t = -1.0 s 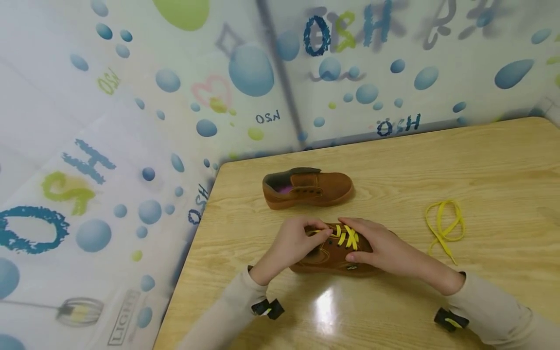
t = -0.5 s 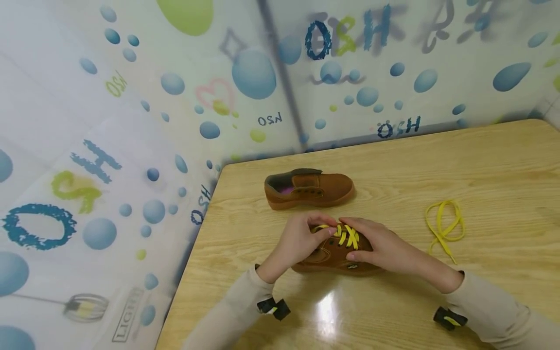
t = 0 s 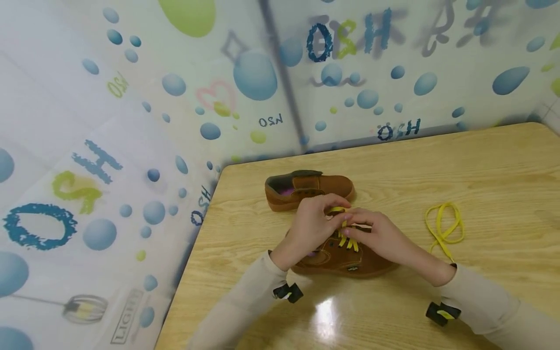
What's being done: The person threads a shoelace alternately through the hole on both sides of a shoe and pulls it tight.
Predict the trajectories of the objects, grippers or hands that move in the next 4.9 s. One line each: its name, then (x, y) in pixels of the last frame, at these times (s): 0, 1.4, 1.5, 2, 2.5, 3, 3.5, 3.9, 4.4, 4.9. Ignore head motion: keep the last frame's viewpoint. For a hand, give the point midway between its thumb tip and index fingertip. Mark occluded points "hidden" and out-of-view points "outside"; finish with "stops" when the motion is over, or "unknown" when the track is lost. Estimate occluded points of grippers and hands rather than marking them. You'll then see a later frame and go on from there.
left hand: (344, 210) (331, 236) (332, 236) (332, 237) (332, 237) (330, 234) (326, 236) (322, 236) (256, 199) (301, 226)
right hand: (336, 228) (328, 198) (334, 200) (341, 226) (343, 230) (342, 231) (335, 234) (337, 231) (342, 228) (335, 230)

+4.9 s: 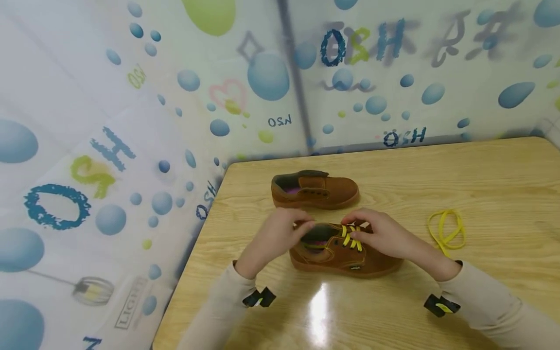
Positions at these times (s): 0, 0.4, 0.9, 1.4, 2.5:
left hand: (309, 223) (338, 243) (340, 232) (342, 236) (333, 240)

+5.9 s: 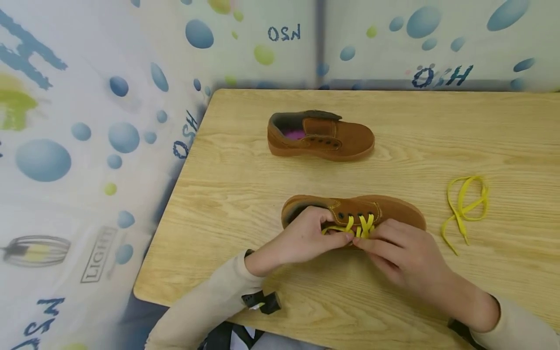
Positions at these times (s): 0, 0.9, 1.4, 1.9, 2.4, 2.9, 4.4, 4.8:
brown suede shoe: (353, 221) (355, 220) (356, 221) (357, 221) (357, 226) (359, 226) (362, 230) (362, 231)
yellow shoelace: (359, 227) (363, 221) (362, 222) (362, 217) (357, 214) (362, 214) stops
left hand: (345, 239) (350, 224) (349, 224) (346, 218) (348, 207) (349, 203) (356, 216) (354, 215)
right hand: (355, 247) (358, 223) (358, 223) (356, 220) (354, 216) stops

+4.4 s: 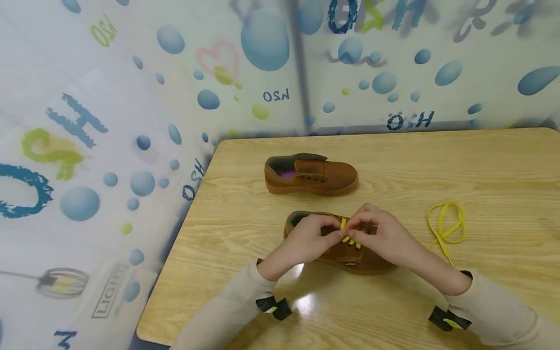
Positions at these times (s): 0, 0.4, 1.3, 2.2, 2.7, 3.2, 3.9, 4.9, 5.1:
left hand: (341, 235) (339, 234) (334, 216) stops
right hand: (339, 233) (339, 234) (344, 222) (335, 221) (342, 231) (338, 229) stops

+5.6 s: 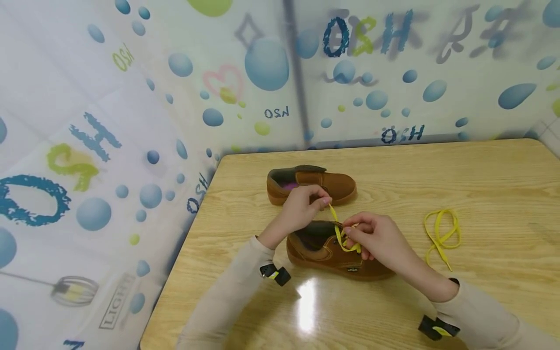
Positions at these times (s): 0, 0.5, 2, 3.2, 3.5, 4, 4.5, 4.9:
left hand: (326, 200) (313, 157) (327, 240) (320, 227) (330, 246) stops
right hand: (338, 230) (347, 226) (344, 188) (329, 225) (332, 227) (336, 239) stops

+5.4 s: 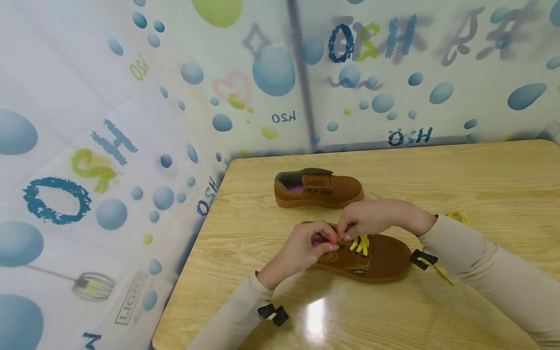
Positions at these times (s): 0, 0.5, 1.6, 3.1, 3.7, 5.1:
brown suede shoe: (354, 254) (355, 253) (350, 252) (351, 251) (447, 194) (482, 181)
left hand: (333, 246) (335, 247) (316, 248) (318, 242) (401, 193) (446, 166)
right hand: (344, 239) (341, 241) (360, 246) (368, 252) (460, 196) (504, 182)

